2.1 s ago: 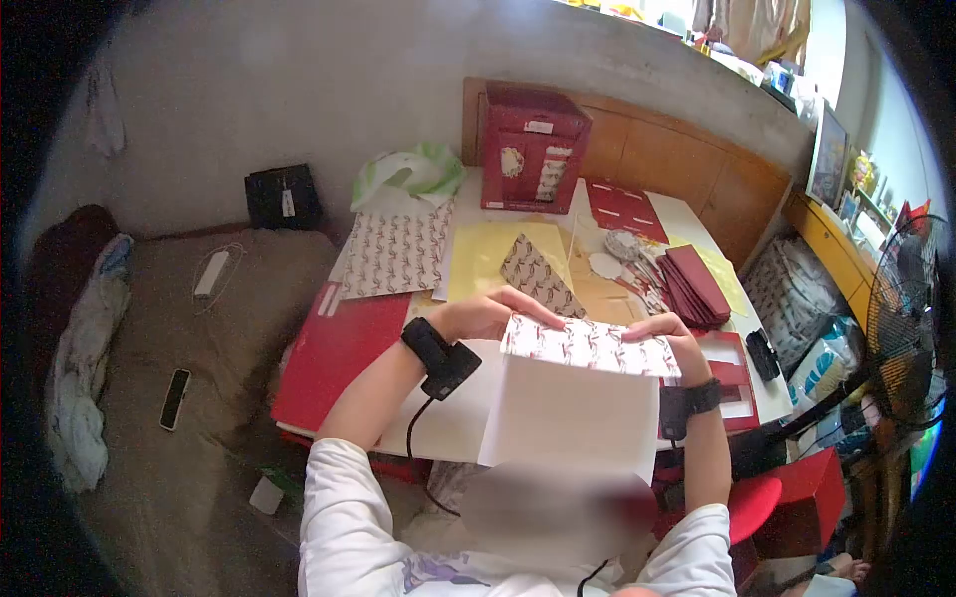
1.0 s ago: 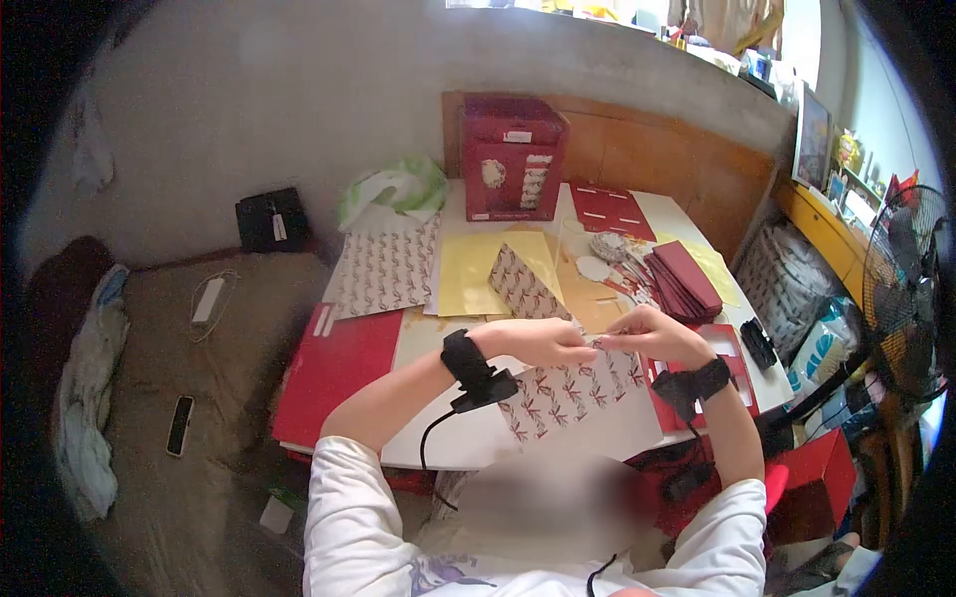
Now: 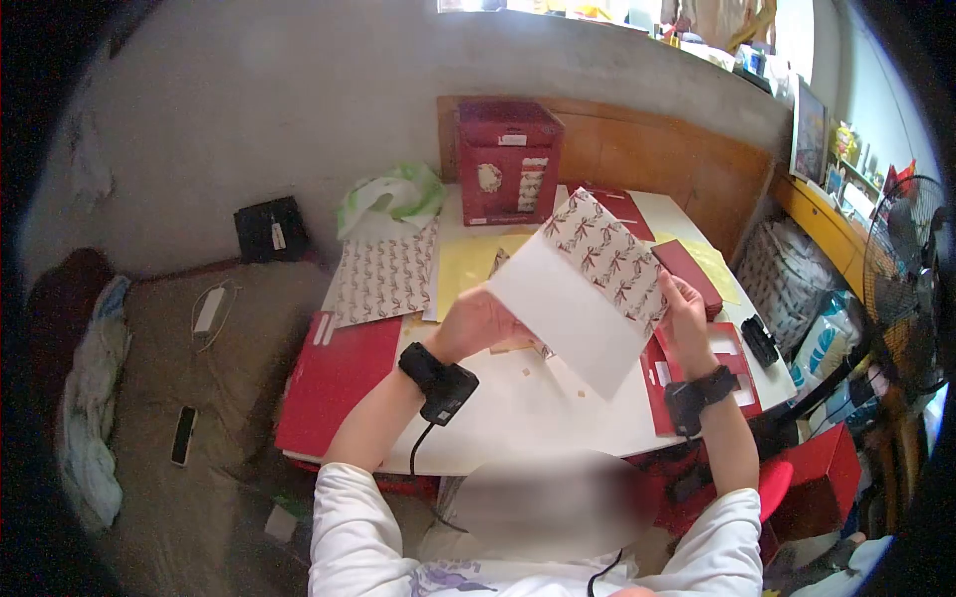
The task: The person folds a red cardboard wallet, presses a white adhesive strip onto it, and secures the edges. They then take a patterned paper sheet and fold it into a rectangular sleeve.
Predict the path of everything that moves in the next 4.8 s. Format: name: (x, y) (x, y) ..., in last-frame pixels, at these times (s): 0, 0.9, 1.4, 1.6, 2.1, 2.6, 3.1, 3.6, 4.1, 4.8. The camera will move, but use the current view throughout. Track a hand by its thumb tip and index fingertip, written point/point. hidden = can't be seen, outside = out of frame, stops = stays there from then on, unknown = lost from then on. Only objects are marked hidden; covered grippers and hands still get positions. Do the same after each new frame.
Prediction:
bow-patterned paper sheet: (586, 291) (520, 305) (544, 323) (561, 343) (572, 343) (571, 372) (569, 375) (575, 362) (570, 350) (575, 314)
left hand: (497, 277)/(539, 275) (518, 310)/(560, 305) (547, 318)/(550, 303) (573, 344)/(569, 325) (567, 345)/(566, 315) (570, 361)/(576, 345) (558, 332)/(560, 349) (557, 337)/(558, 366) (557, 337)/(569, 353) (566, 363)/(565, 382)
right hand: (667, 274)/(649, 277) (587, 333)/(594, 351) (578, 361)/(581, 374) (586, 344)/(571, 342) (588, 335)/(580, 308) (597, 348)/(583, 329) (596, 334)/(576, 339) (597, 341)/(575, 344) (592, 345)/(569, 353) (597, 339)/(577, 362)

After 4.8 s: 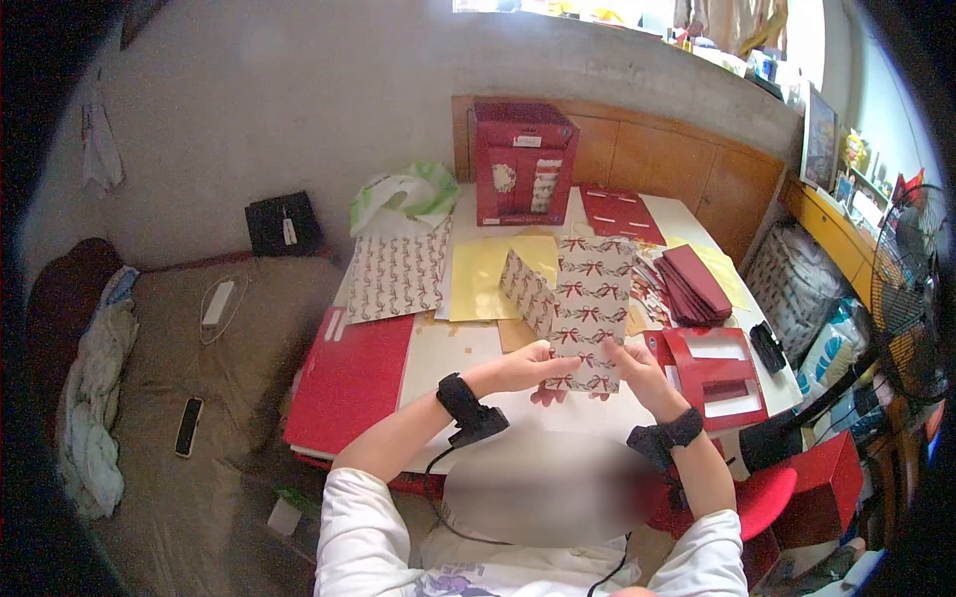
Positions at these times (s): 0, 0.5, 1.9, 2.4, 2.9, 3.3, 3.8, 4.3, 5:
bow-patterned paper sheet: (589, 315) (599, 301) (573, 385) (580, 373) (580, 363) (573, 335) (505, 280) (482, 276) (516, 290)
folded bow-patterned paper sleeve: (529, 291) (529, 291) (529, 291) (529, 291) (529, 291) (529, 291) (529, 291) (538, 303) (560, 270)
left hand: (579, 363)/(576, 383) (576, 358)/(562, 394) (567, 337)/(583, 350) (571, 349)/(582, 356) (571, 347)/(587, 349) (564, 336)/(574, 343) (500, 271)/(510, 268) (474, 264)/(488, 264) (506, 292)/(514, 285)
right hand: (609, 340)/(589, 363) (616, 349)/(597, 386) (605, 323)/(590, 352) (610, 324)/(587, 349) (606, 336)/(583, 351) (600, 348)/(583, 374) (568, 304)/(575, 312) (554, 338)/(566, 319) (585, 288)/(586, 284)

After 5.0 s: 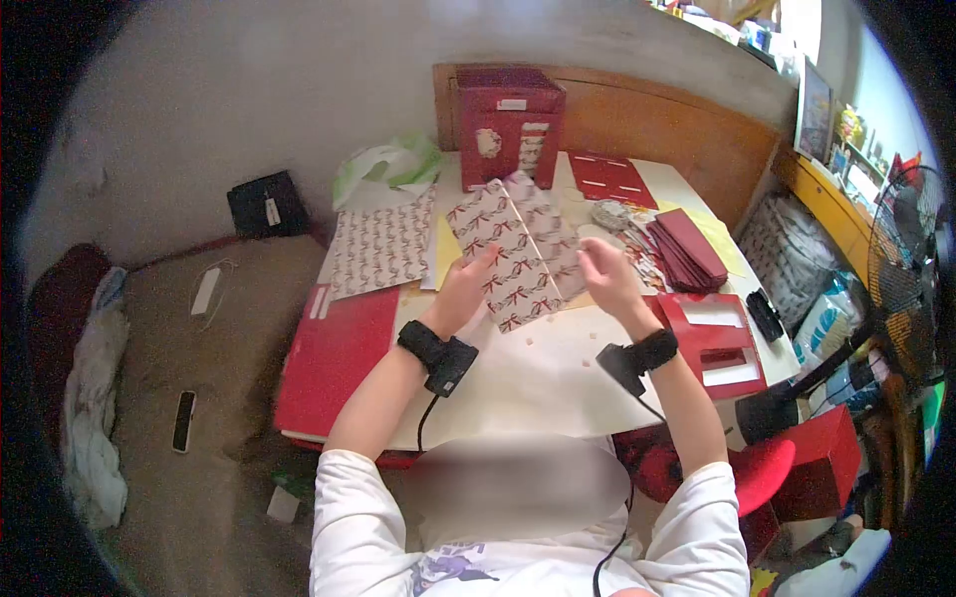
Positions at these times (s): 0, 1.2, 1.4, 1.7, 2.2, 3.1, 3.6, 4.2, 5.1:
bow-patterned paper sheet: (503, 257) (508, 272) (507, 273) (507, 274) (507, 274) (520, 271) (513, 265) (558, 286) (565, 292)
folded bow-patterned paper sleeve: (550, 234) hidden hidden hidden hidden (556, 278) hidden hidden hidden
dark red folded card: (692, 243) (681, 236) (682, 233) (683, 233) (687, 233) (701, 198) (559, 235) (590, 282) (571, 285)
left hand: (493, 259)/(502, 252) (502, 258)/(510, 260) (501, 257)/(510, 260) (502, 258)/(509, 262) (501, 258)/(508, 261) (497, 253)/(516, 250) (494, 251)/(516, 246) (553, 290)/(544, 250) (556, 304)/(546, 262)
right hand: (577, 253)/(577, 250) (696, 261)/(702, 265) (704, 257)/(707, 252) (705, 261)/(702, 255) (705, 265)/(703, 265) (715, 210)/(723, 212) (593, 262)/(597, 269) (569, 287)/(580, 253) (570, 299)/(579, 264)

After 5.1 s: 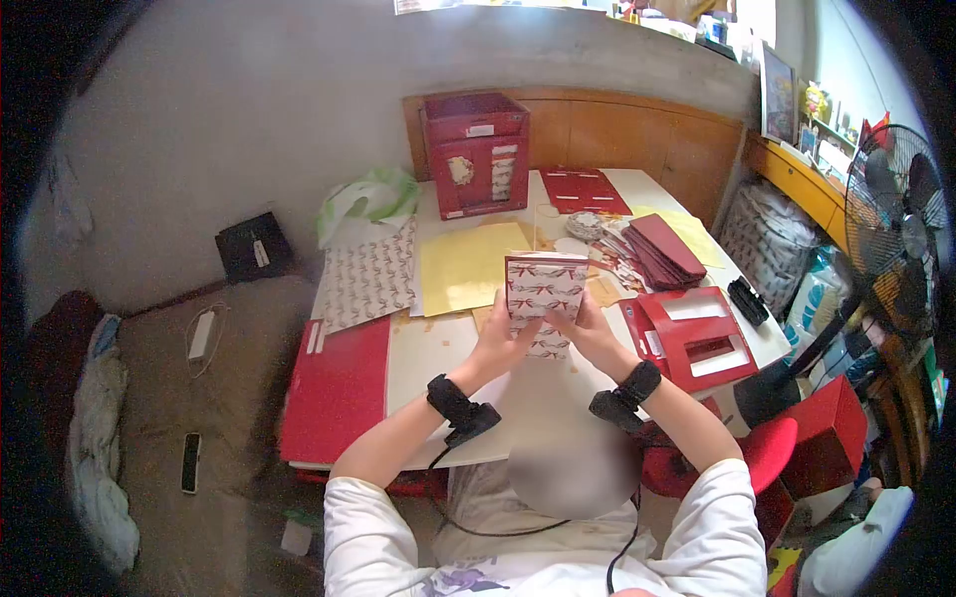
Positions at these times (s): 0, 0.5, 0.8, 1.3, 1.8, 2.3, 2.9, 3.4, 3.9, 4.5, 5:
bow-patterned paper sheet: (544, 306) (542, 299) (527, 331) (528, 339) (525, 337) (486, 319) (457, 327) (456, 313) (465, 327) stops
dark red folded card: (547, 298) (542, 296) (527, 328) (529, 336) (526, 336) (487, 317) (460, 326) (459, 312) (466, 326) stops
left hand: (537, 318)/(523, 279) (532, 310)/(531, 291) (520, 297)/(526, 292) (520, 307)/(523, 306) (515, 307)/(516, 305) (473, 284)/(477, 283) (454, 294)/(456, 298) (449, 280)/(458, 285) (457, 295)/(463, 297) (466, 293)/(477, 295) (464, 295)/(476, 297)
right hand: (549, 312)/(555, 277) (556, 301)/(549, 278) (538, 326)/(524, 302) (570, 315)/(571, 320) (606, 262)/(621, 267) (581, 291)/(577, 291) (524, 317)/(522, 318) (518, 312)/(511, 312) (519, 313)/(515, 312) (504, 313)/(498, 314) (495, 301)/(505, 311)

